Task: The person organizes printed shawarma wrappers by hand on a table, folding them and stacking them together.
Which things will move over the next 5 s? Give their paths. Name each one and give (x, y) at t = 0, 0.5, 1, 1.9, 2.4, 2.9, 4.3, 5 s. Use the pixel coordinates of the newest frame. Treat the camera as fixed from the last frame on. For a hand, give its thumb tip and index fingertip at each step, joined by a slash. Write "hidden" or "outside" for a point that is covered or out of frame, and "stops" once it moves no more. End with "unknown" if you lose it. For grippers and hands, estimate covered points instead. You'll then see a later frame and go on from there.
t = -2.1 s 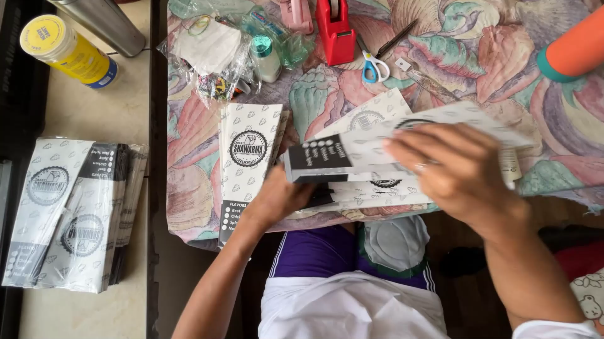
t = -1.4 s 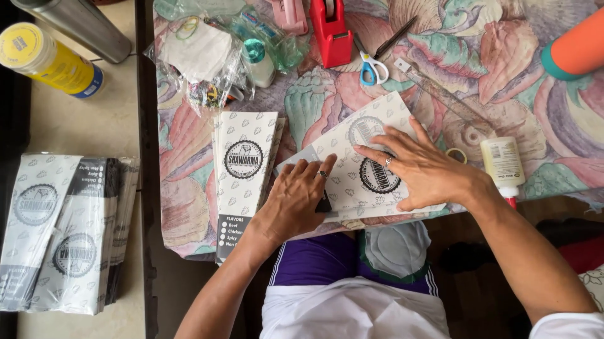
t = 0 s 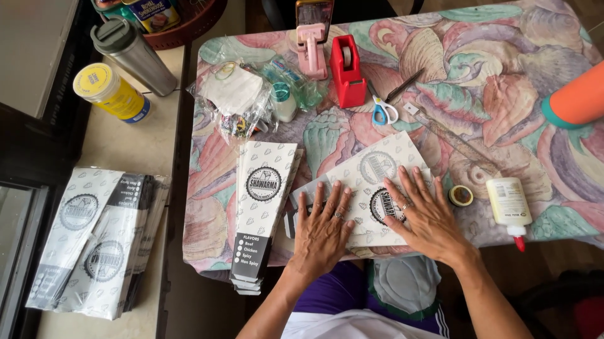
bunch of printed shawarma wrappers: (261, 201) (262, 189) (256, 193) (390, 255) outside (401, 332) (388, 330) (393, 307)
printed shawarma wrapper: hidden hidden hidden hidden (390, 192) (373, 195) hidden hidden
left hand: (351, 221)/(348, 188) (281, 209)/(260, 197) (232, 195)/(231, 199) (380, 249)/(370, 246) (360, 158)/(347, 157) (367, 211)/(362, 215) (350, 173)/(345, 170) (352, 191)/(349, 192)
right hand: (384, 219)/(384, 179) (384, 219)/(390, 173) (399, 219)/(399, 174) (401, 249)/(401, 250) outside outside outside (428, 298)/(421, 320)

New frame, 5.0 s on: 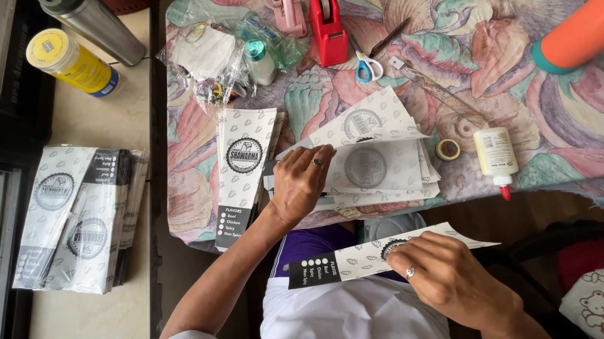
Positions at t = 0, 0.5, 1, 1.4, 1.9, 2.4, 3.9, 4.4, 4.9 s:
bunch of printed shawarma wrappers: (373, 258) (366, 249) (365, 241) (366, 235) (383, 297) (375, 264) (369, 239) (395, 302) (397, 237)
printed shawarma wrapper: hidden hidden hidden (385, 186) (358, 158) (354, 157) (353, 162) hidden hidden
printed shawarma wrapper: hidden hidden hidden hidden hidden hidden (399, 205) (358, 135) (354, 158)
left hand: (332, 150)/(329, 151) (370, 209)/(359, 200) (364, 232)/(358, 230) (350, 195)/(348, 197) (326, 142)/(321, 140) (325, 160)/(334, 158) (359, 223)/(356, 222) (316, 114)/(313, 113) (317, 129)/(321, 122)
right hand: (409, 248)/(402, 269) (397, 238)/(398, 251) (379, 225)/(382, 223) (379, 244)/(390, 247) (412, 314)/(406, 315) (396, 268)/(395, 278) (379, 246)/(390, 247) (394, 323)/(402, 327) (405, 223)/(386, 154)

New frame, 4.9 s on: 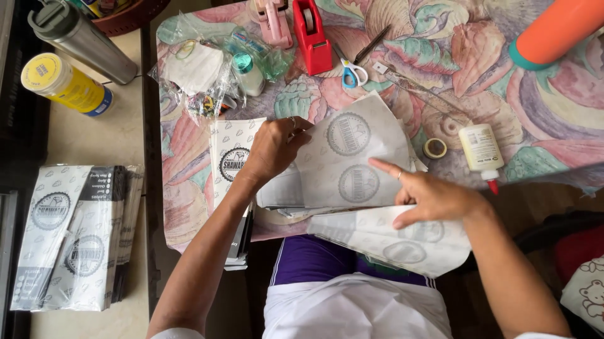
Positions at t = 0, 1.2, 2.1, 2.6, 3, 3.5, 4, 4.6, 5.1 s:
bunch of printed shawarma wrappers: (392, 237) (390, 250) (405, 261) (371, 236) (360, 239) (376, 269) (388, 257) (364, 237) (366, 231)
printed shawarma wrapper: hidden hidden hidden hidden hidden (353, 148) (345, 157) stops
left hand: (307, 135)/(310, 128) (350, 172)/(347, 137) (361, 204)/(350, 172) (362, 230)/(362, 229) (363, 234)/(355, 231) (309, 127)/(310, 121) (340, 183)/(326, 176) (352, 231)/(352, 226) (343, 199)/(343, 199)
right hand: (398, 223)/(376, 157) (399, 248)/(370, 184) (412, 257)/(387, 194) (382, 232)/(371, 211) (372, 223)/(377, 212) (396, 337)/(400, 315) (408, 260)/(400, 275) (373, 220)/(377, 213) (377, 237)/(395, 248)

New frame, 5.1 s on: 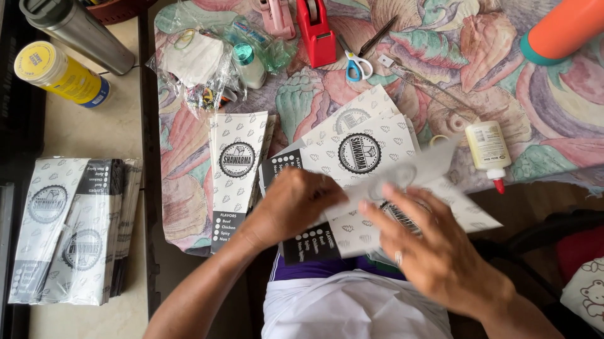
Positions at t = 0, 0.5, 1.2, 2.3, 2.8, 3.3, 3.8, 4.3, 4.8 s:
bunch of printed shawarma wrappers: (368, 231) (395, 287) (363, 226) (385, 287) (402, 158) (348, 167) (352, 166) (345, 170) (345, 170)
printed shawarma wrapper: (382, 185) (352, 138) (348, 165) (348, 165) hidden hidden hidden hidden hidden
left hand: (345, 198)/(345, 198) (326, 147)/(322, 153) (352, 220)/(351, 216) (310, 121)/(304, 129) (304, 180)/(312, 177) (315, 191)/(294, 138) (322, 207)/(322, 141) (338, 214)/(325, 143) (338, 188)/(332, 153)
right hand: (380, 238)/(398, 249) (407, 310)/(401, 307) (372, 219)/(374, 205) (390, 332)/(398, 331) (457, 166)/(424, 163) (373, 212)/(340, 134) (392, 204)/(343, 138) (382, 205)/(346, 134) (341, 185)/(330, 150)

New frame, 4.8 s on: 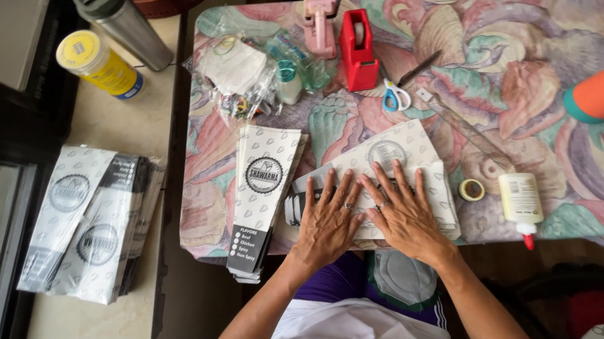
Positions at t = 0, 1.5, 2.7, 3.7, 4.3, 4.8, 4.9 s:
bunch of printed shawarma wrappers: (260, 191) (260, 192) (264, 174) outside (424, 332) (404, 284) (400, 291)
printed shawarma wrapper: hidden hidden hidden (400, 192) (388, 204) stops
left hand: (363, 216)/(361, 179) (277, 208)/(263, 194) (238, 177)/(236, 167) (362, 153)/(364, 152) (384, 217)/(362, 217) (378, 251)/(375, 248) (377, 256)/(378, 251)
right hand: (367, 213)/(361, 177) (418, 223)/(411, 180) (425, 235)/(425, 191) outside (443, 300)/(434, 302) (405, 258)/(406, 248) (403, 260)/(406, 253)

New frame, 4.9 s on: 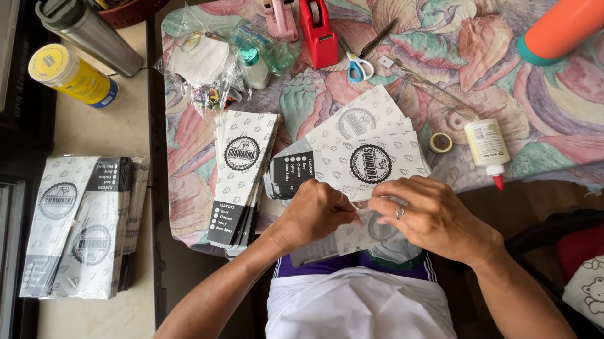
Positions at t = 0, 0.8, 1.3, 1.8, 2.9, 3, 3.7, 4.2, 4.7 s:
bunch of printed shawarma wrappers: (363, 234) (369, 265) (372, 256) (365, 225) (390, 275) (387, 265) (361, 226) (358, 228) (400, 274)
printed shawarma wrapper: hidden hidden hidden hidden (353, 129) (356, 134) (354, 162) stops
printed shawarma wrapper: hidden hidden hidden hidden hidden hidden hidden (381, 194) (353, 138)
left hand: (355, 219)/(355, 215) (322, 127)/(318, 124) (343, 183)/(334, 168) (350, 213)/(349, 208) (315, 134)/(320, 135) (323, 151)/(326, 154) (347, 218)/(343, 213) (347, 197)/(343, 200) (323, 142)/(321, 143)
right hand: (374, 214)/(373, 205) (396, 302)/(400, 310) (400, 234)/(394, 248) (375, 211)/(368, 202) (409, 287)/(400, 297) (408, 272)/(394, 275) (376, 215)/(361, 205) (367, 219)/(365, 204) (421, 297)/(415, 294)

